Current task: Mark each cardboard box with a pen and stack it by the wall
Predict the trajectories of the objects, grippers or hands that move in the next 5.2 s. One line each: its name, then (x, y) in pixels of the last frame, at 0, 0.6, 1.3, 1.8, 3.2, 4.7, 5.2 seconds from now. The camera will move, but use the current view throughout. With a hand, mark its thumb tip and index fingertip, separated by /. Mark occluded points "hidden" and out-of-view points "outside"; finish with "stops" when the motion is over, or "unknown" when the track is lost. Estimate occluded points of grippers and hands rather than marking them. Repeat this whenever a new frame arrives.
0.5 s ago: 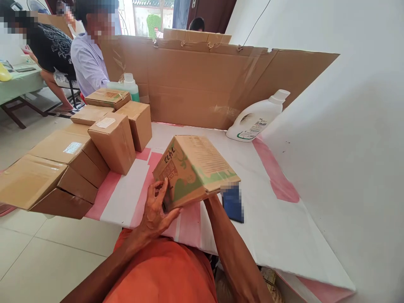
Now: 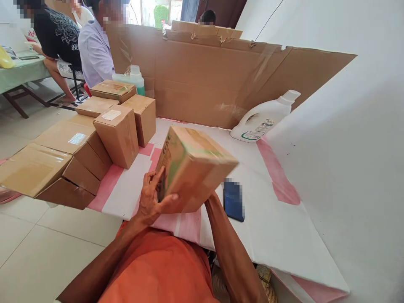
green-printed coconut cardboard box: (193, 168) (166, 160) (165, 167) (169, 163) (180, 201) (193, 201) (193, 204)
black and clear pen: hidden (212, 178) hidden hidden hidden (221, 175) (225, 192)
left hand: (174, 192)/(164, 168) (139, 173)/(143, 164) (120, 180)/(145, 187) (130, 185)/(147, 187) (179, 184)/(168, 149) (177, 171)/(174, 154) (185, 184)/(177, 156)

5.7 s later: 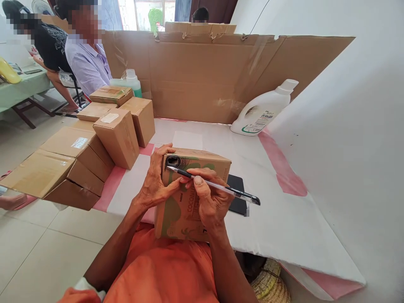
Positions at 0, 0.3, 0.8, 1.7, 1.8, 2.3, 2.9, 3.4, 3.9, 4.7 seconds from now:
green-printed coconut cardboard box: (189, 196) (190, 196) (190, 197) (190, 196) (190, 196) (193, 196) (193, 200) (191, 197) (209, 186) (186, 194)
black and clear pen: (213, 185) (213, 187) (214, 189) (263, 187) (316, 164) hidden hidden hidden hidden hidden
black smartphone: (237, 194) (237, 194) (237, 194) (237, 194) (237, 194) (237, 194) (236, 194) (263, 197) (177, 203) (260, 185)
left hand: (184, 177)/(175, 152) (185, 178)/(175, 152) (185, 179)/(175, 153) (182, 180)/(173, 154) (180, 179)/(171, 153) (186, 176)/(173, 150) (180, 178)/(171, 153) (181, 177)/(171, 151) (183, 180)/(173, 153) (174, 173)/(164, 149)
right hand: (195, 175)/(187, 172) (194, 177)/(185, 174) (193, 179)/(184, 176) (248, 165)/(236, 160) (277, 149)/(259, 149) (208, 177)/(208, 177) (225, 196)/(239, 200) (251, 206)/(242, 196) (177, 220)/(170, 195) (257, 185)/(248, 183)

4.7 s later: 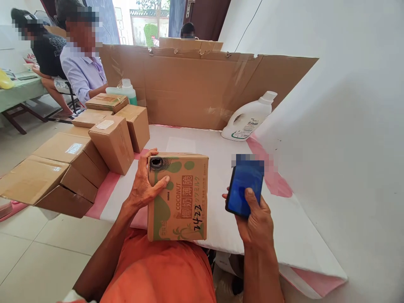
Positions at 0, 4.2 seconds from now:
green-printed coconut cardboard box: (179, 197) (272, 132)
black smartphone: (245, 187) (228, 194)
left hand: (167, 177)/(157, 154) (242, 149)/(232, 145)
right hand: (242, 187)/(236, 185) (254, 154)/(258, 155)

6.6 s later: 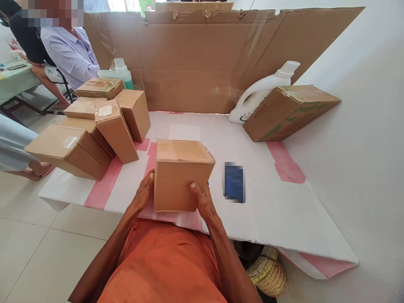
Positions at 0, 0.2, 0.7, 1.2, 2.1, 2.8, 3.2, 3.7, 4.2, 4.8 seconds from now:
plain cardboard box with torn corner: (181, 174) (179, 172) (172, 167) (158, 176) (164, 159) (156, 170) (168, 185) (167, 189) stops
black and clear pen: (208, 163) (208, 163) (208, 163) (208, 163) (208, 163) (208, 163) (208, 163) (208, 163) (207, 165) (246, 168)
left hand: (154, 173)/(164, 171) (158, 177)/(161, 171) (148, 171)/(148, 162) unknown
right hand: (194, 179)/(188, 167) (201, 163)/(184, 166) (193, 163)/(185, 168) (179, 183)/(185, 157) (181, 132)/(171, 148) unknown

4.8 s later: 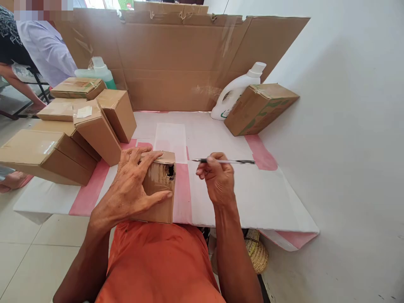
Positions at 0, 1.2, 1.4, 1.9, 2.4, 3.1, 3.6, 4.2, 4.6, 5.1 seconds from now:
plain cardboard box with torn corner: (155, 187) (160, 186) (161, 186) (161, 187) (162, 188) (158, 187) (149, 185) (159, 189) (160, 187) (156, 172)
black and clear pen: (224, 161) (219, 192) (237, 192) (197, 168) stops
black smartphone: (219, 174) (219, 174) (219, 174) (219, 174) (218, 174) (213, 184) (178, 196) (209, 181) (218, 175) (216, 177)
left hand: (167, 187)/(163, 156) (171, 180)/(162, 157) (172, 180)/(161, 156) (171, 178)/(159, 156) (172, 179)/(161, 157) (169, 177)/(159, 155) (157, 180)/(160, 162) (169, 182)/(160, 158) (173, 181)/(157, 152) (138, 157)/(134, 137)
right hand: (202, 157)/(204, 162) (186, 178)/(182, 180) (203, 173)/(200, 178) (197, 177)/(197, 182) (209, 182)/(224, 180) (208, 198)/(199, 185) (174, 223)/(172, 193) (207, 187)/(198, 181) (215, 173)/(216, 180) (199, 186)/(206, 173)

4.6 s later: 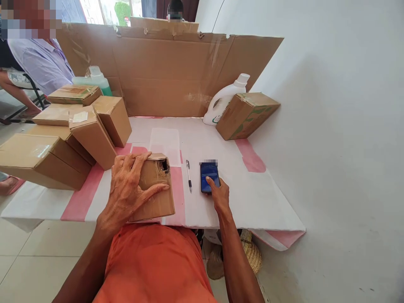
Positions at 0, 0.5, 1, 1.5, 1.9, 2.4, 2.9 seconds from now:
plain cardboard box with torn corner: (153, 188) (149, 174) (156, 168) (156, 178) (150, 153) (139, 146) (217, 138)
left hand: (165, 182)/(150, 154) (131, 159)/(129, 141) (136, 168)/(138, 180) (128, 192)/(133, 180) (128, 175)/(132, 169) unknown
right hand: (207, 175)/(208, 182) (191, 188)/(198, 176) (170, 184)/(168, 184) (186, 187)/(179, 168) (162, 175)/(165, 152) (132, 178)/(163, 151) unknown

